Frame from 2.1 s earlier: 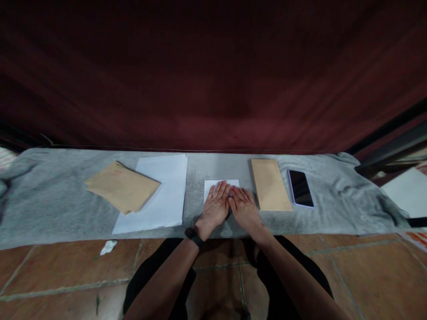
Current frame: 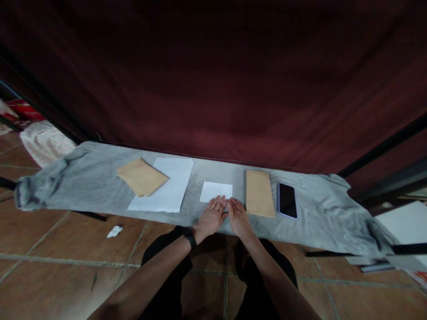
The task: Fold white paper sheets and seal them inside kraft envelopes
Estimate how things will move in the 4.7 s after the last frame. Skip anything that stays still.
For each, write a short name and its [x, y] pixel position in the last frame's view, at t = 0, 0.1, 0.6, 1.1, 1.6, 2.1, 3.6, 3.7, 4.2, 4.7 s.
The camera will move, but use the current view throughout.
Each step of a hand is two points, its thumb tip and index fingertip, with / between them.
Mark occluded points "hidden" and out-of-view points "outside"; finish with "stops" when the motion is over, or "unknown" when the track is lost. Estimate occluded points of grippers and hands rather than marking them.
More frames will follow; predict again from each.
left hand: [225, 213]/[227, 202] [226, 216]/[228, 203] [232, 219]/[230, 203] [231, 219]/[230, 205] [232, 219]/[230, 204] [226, 218]/[228, 204] [220, 196]/[217, 186] [218, 195]/[214, 185] stops
right hand: [229, 209]/[225, 201] [227, 208]/[222, 200] [222, 196]/[225, 189] [214, 199]/[211, 193] [218, 191]/[217, 186] [219, 201]/[220, 191] [224, 202]/[226, 191] [223, 202]/[227, 190] [217, 198]/[220, 189] [222, 197]/[226, 186]

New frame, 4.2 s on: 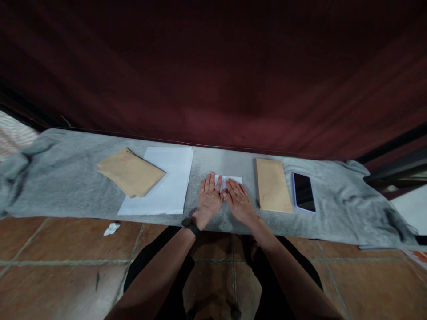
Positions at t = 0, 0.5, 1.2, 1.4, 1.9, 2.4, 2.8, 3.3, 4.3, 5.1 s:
left hand: [223, 190]/[220, 178] [222, 190]/[217, 177] [237, 203]/[236, 189] [241, 212]/[240, 195] [240, 218]/[243, 203] [230, 211]/[234, 196] [219, 203]/[218, 187] [237, 204]/[242, 194] [239, 191]/[243, 182] [236, 182]/[237, 171]
right hand: [226, 194]/[227, 183] [231, 192]/[234, 179] [241, 188]/[237, 179] [242, 187]/[237, 178] [240, 182]/[240, 174] [228, 206]/[230, 191] [229, 211]/[235, 193] [228, 215]/[232, 200] stops

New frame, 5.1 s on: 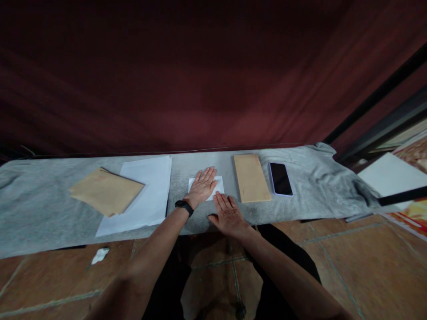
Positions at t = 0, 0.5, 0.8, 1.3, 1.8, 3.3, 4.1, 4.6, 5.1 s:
left hand: [216, 182]/[216, 171] [211, 176]/[206, 167] [202, 173]/[198, 166] [217, 199]/[217, 188] [203, 192]/[196, 181] [213, 209]/[213, 194] [201, 195]/[194, 182] [219, 216]/[217, 198] [221, 219]/[217, 199]
right hand: [210, 216]/[214, 197] [210, 216]/[214, 197] [210, 216]/[215, 197] [211, 218]/[214, 199] [214, 212]/[213, 198] [212, 203]/[212, 189] [218, 200]/[219, 187] [210, 201]/[208, 191] [213, 196]/[216, 183]

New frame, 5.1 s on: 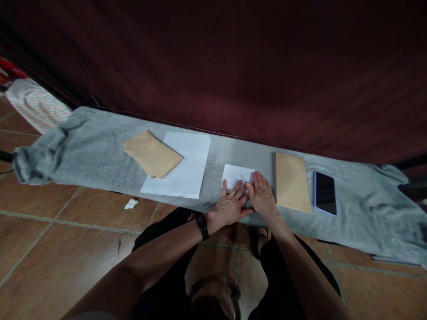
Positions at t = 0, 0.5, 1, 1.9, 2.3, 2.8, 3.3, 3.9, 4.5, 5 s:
left hand: [253, 212]/[252, 191] [242, 195]/[242, 179] [237, 182]/[236, 167] [257, 190]/[261, 185] [252, 181]/[253, 172] [237, 176]/[234, 163] [248, 199]/[252, 186] [248, 204]/[250, 186] [250, 210]/[252, 193] [247, 206]/[251, 192]
right hand: [249, 187]/[252, 174] [247, 185]/[250, 172] [245, 185]/[249, 173] [238, 203]/[243, 190] [240, 201]/[245, 188] [252, 192]/[257, 179] [253, 189]/[253, 178] [253, 184]/[255, 173] [249, 181]/[252, 170] [250, 187]/[250, 176]

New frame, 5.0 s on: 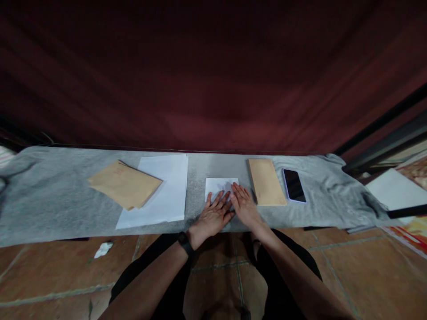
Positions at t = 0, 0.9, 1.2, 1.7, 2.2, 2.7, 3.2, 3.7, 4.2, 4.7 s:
left hand: [233, 215]/[234, 201] [237, 199]/[240, 191] [237, 193]/[238, 183] [235, 189]/[232, 178] [221, 186]/[218, 175] [229, 206]/[230, 193] [231, 219]/[232, 203] [230, 213]/[225, 196] [218, 196]/[210, 184] [218, 194]/[210, 182]
right hand: [232, 197]/[230, 186] [232, 216]/[232, 204] [233, 216]/[233, 202] [234, 216]/[233, 202] [234, 216]/[233, 202] [236, 211]/[235, 199] [221, 202]/[217, 193] [228, 193]/[230, 182] [233, 191]/[236, 180] [238, 189]/[239, 186]

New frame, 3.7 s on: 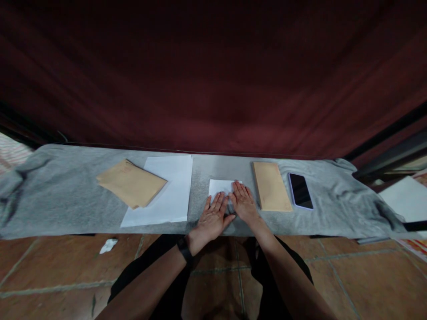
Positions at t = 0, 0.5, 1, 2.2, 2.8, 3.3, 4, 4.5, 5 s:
left hand: [233, 216]/[228, 199] [221, 198]/[214, 185] [221, 196]/[214, 183] [222, 182]/[222, 181] [216, 191]/[210, 180] [216, 191]/[211, 176] [236, 219]/[230, 202] [222, 221]/[220, 203] [236, 209]/[236, 196]
right hand: [232, 196]/[234, 184] [237, 194]/[240, 182] [242, 191]/[243, 189] [242, 187]/[243, 176] [240, 197]/[240, 198] [240, 196]/[241, 196] [242, 197]/[243, 195] [225, 210]/[226, 196] [235, 210]/[234, 194]

